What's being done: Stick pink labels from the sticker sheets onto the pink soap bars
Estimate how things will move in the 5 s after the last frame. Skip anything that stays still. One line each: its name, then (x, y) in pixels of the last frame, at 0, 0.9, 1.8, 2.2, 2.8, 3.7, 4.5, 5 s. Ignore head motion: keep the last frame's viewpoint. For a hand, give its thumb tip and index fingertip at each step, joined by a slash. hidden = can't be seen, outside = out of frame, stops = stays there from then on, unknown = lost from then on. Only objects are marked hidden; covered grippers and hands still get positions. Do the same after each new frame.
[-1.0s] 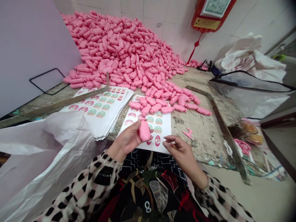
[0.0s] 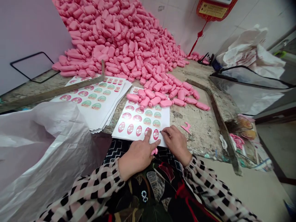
pink soap bar: (154, 151) (154, 151) (153, 151) (153, 152) (138, 140) (138, 141) (139, 140) (146, 139)
pink oval label: (156, 134) (156, 134) (157, 131) (157, 129) (141, 139) (139, 141) (139, 141) (147, 140)
left hand: (152, 154)/(160, 141) (152, 154)/(161, 141) (152, 152)/(161, 141) (151, 153)/(161, 142) (135, 124)/(145, 127) (136, 124)/(146, 129) (136, 125)/(146, 127) (147, 135)/(151, 132)
right hand: (164, 132)/(163, 133) (162, 134)/(161, 136) (160, 130)/(163, 133) (160, 129)/(162, 132) (146, 139)/(150, 140) (143, 140)/(147, 141) (143, 141)/(147, 138) (149, 136)/(150, 135)

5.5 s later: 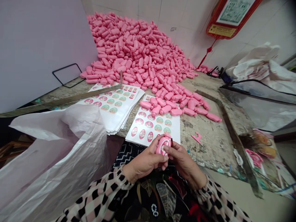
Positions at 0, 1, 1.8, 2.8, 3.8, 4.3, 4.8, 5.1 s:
pink soap bar: (176, 112) (176, 112) (176, 115) (151, 150) (157, 156) stops
left hand: (168, 156)/(167, 136) (170, 165)/(177, 155) (168, 151)/(171, 149) (154, 152)/(156, 148) (155, 157)/(164, 145) stops
right hand: (165, 147)/(162, 145) (196, 181)/(196, 183) (180, 119)/(177, 115) (167, 139)/(166, 138) (165, 141)/(164, 142) (165, 136)/(164, 137) (164, 140)/(164, 142) (162, 139)/(164, 142)

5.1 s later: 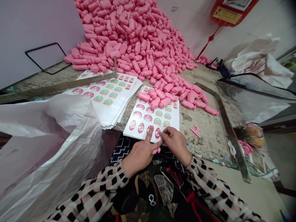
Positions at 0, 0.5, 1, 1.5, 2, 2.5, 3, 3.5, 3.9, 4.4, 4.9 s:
pink soap bar: (156, 150) (156, 151) (145, 140) (147, 140) (147, 142) (155, 145) (199, 172) hidden hidden hidden hidden
pink soap bar: (165, 102) (165, 102) (165, 102) (165, 102) (165, 102) (165, 102) (165, 102) (165, 102) (164, 106) (145, 148) (148, 146)
pink oval label: (158, 133) (159, 130) (157, 133) (148, 141) (149, 140) (156, 149) hidden hidden hidden hidden hidden
left hand: (154, 151)/(166, 138) (154, 151)/(164, 140) (144, 126)/(155, 131) (144, 125)/(156, 131) (158, 144)/(156, 133) (165, 161)/(162, 138) (165, 157)/(164, 144) (156, 152)/(156, 144) (151, 152)/(152, 144) (151, 139)/(155, 139) (147, 149)/(152, 137)
right hand: (162, 133)/(164, 136) (162, 129)/(165, 133) (163, 133)/(166, 135) (154, 140)/(157, 143) (156, 143)/(156, 143) (158, 142)/(155, 141) (199, 174)/(199, 175) (178, 117)/(175, 114) (168, 109)/(167, 107) (149, 148)/(149, 136) (158, 129)/(158, 129)

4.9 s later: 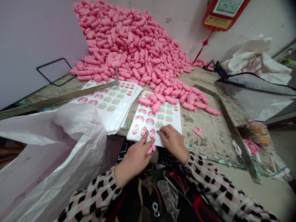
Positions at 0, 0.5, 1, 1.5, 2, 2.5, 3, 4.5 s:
pink soap bar: (151, 149) (151, 150) (150, 150) (146, 149) (142, 149) (137, 148) (141, 144) (145, 150)
pink oval label: (152, 134) (152, 134) (152, 134) (152, 134) (155, 128) (157, 127) (142, 144) (146, 151)
left hand: (151, 152)/(155, 140) (150, 150)/(157, 140) (149, 150)/(156, 140) (149, 151)/(158, 138) (148, 151)/(157, 140) (139, 141)/(144, 134) (138, 128)/(149, 132) (142, 132)/(154, 135)
right hand: (161, 132)/(160, 132) (159, 131)/(160, 133) (159, 133)/(158, 135) (156, 133)/(159, 136) (158, 128)/(162, 131) (160, 128)/(164, 131) (148, 143)/(151, 143) (148, 143)/(149, 143)

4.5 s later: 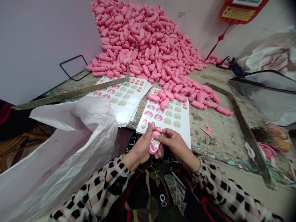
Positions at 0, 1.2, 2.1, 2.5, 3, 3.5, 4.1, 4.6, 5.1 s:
pink soap bar: (165, 104) (165, 104) (154, 143) (147, 140) (152, 143) (152, 143) (153, 143) (153, 144) (149, 145)
pink oval label: (153, 125) (153, 125) (153, 125) (153, 125) (153, 125) (153, 125) (153, 125) (152, 127) (160, 120)
left hand: (152, 125)/(163, 129) (167, 154)/(170, 144) (160, 144)/(158, 129) (153, 143)/(155, 137) (149, 146)/(156, 133) (147, 146)/(156, 133) (149, 144)/(157, 132) (149, 144)/(157, 131) (151, 144)/(154, 131)
right hand: (157, 136)/(158, 137) (201, 157)/(198, 158) (162, 138)/(158, 132) (161, 127)/(159, 128) (159, 124)/(159, 125) (159, 125)/(158, 126) (158, 127)/(158, 129) (155, 125)/(158, 128) (164, 119)/(167, 123)

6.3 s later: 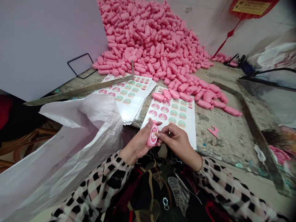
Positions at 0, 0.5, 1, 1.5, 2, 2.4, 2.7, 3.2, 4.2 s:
pink soap bar: (153, 135) (157, 141) (204, 153) hidden hidden hidden hidden hidden hidden
pink soap bar: (159, 97) (159, 97) (159, 97) (159, 97) (157, 95) (157, 125) (153, 147) (149, 141) (150, 140)
pink oval label: (154, 135) (158, 143) (206, 157) hidden hidden hidden hidden hidden hidden
left hand: (154, 123)/(162, 124) (168, 147)/(164, 128) (174, 158)/(172, 137) (166, 150)/(168, 140) (154, 149)/(154, 139) (149, 142)/(148, 126) (161, 159)/(165, 149) (150, 141)/(153, 130) (147, 142)/(153, 129)
right hand: (159, 135)/(161, 135) (160, 134)/(159, 135) (204, 151)/(200, 146) (209, 164)/(207, 167) (161, 102)/(159, 97) (165, 127)/(159, 123) (159, 143)/(151, 136) (156, 120)/(156, 121) (156, 121)/(156, 122)

